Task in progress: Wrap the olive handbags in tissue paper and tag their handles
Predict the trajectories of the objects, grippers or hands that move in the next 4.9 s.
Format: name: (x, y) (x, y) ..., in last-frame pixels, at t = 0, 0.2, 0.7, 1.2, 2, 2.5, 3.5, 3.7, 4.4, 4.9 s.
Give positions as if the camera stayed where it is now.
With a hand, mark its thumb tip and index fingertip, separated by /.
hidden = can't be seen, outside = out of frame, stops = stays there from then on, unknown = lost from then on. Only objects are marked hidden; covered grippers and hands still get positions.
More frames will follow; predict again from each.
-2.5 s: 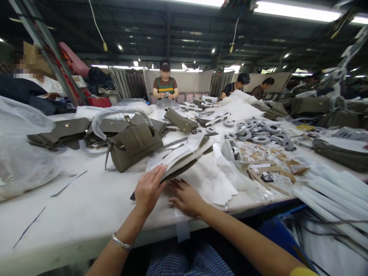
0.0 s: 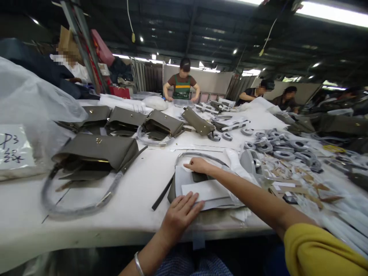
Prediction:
olive handbag wrapped in white tissue: (204, 188) (204, 188) (204, 188) (204, 188) (210, 193) (207, 193) (213, 191) (213, 192) (213, 191) (211, 188)
left hand: (194, 210)/(204, 203) (195, 212)/(204, 204) (202, 222)/(211, 212) (201, 220)/(207, 208) (200, 220)/(197, 206) (197, 219)/(203, 207) (196, 215)/(203, 201) (197, 215)/(203, 201) (195, 214)/(204, 201) (194, 212)/(203, 199)
right hand: (182, 166)/(190, 171) (183, 170)/(189, 170) (183, 162)/(185, 163) (199, 192)/(194, 191) (208, 218)/(200, 218) (196, 183)/(191, 178) (195, 232)/(193, 223) (195, 227)/(193, 225) (203, 233)/(200, 234) (201, 228)/(196, 226)

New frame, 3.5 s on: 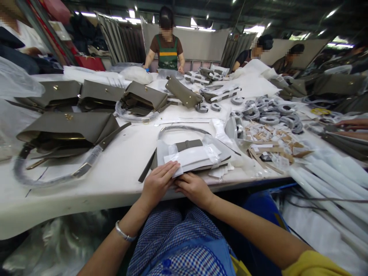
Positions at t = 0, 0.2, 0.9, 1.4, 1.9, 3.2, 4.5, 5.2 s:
right hand: (175, 190)/(174, 184) (175, 186)/(174, 185) (180, 190)/(179, 191) (179, 186)/(175, 185) (182, 186)/(177, 186) (183, 157)/(182, 157) (261, 142)/(257, 144) (254, 156)/(255, 160)

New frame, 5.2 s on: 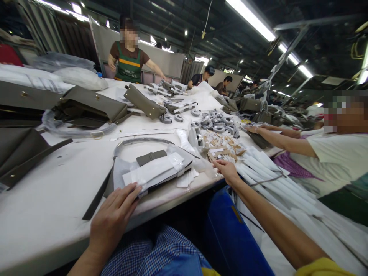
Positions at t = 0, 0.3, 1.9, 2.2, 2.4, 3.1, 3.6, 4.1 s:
olive handbag wrapped in white tissue: (152, 168) (152, 170) (148, 170) (148, 170) (149, 170) (146, 171) stops
right hand: (212, 161)/(213, 164) (209, 182)/(204, 182) unknown

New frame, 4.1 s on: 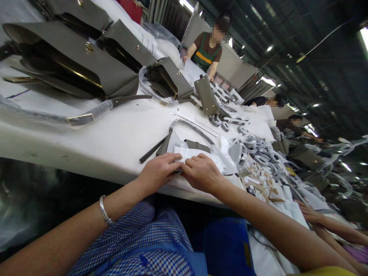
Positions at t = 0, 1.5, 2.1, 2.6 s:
olive handbag wrapped in white tissue: (195, 156) (193, 155) (188, 152) (193, 152)
right hand: (183, 170)/(186, 170) (194, 171)/(193, 173) (188, 159)/(189, 158) (183, 157)/(181, 146)

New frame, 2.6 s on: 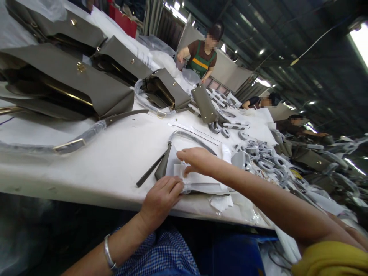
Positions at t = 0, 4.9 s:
olive handbag wrapped in white tissue: (194, 170) (208, 175)
left hand: (183, 192)/(184, 186) (240, 157)/(235, 144)
right hand: (184, 175)/(181, 163) (264, 153)/(255, 151)

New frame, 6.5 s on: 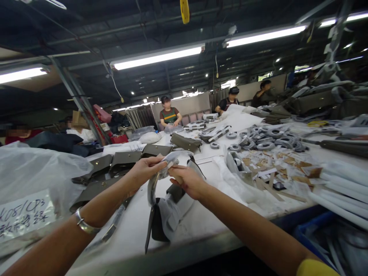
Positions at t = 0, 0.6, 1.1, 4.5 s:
brown paper hang tag: (167, 163) (161, 156) (163, 155) (168, 165)
left hand: (171, 162)/(172, 161) (169, 161)/(159, 151) (170, 164)/(169, 162) (168, 169)/(166, 165)
right hand: (168, 169)/(167, 167) (170, 160)/(170, 163) (173, 167)/(172, 165) (230, 176)/(227, 177)

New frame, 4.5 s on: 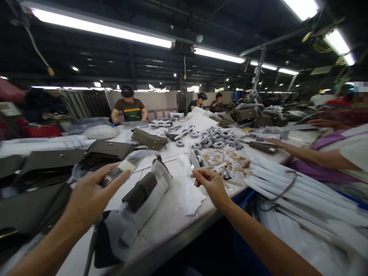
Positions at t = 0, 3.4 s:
right hand: (195, 173)/(193, 174) (246, 157)/(245, 159)

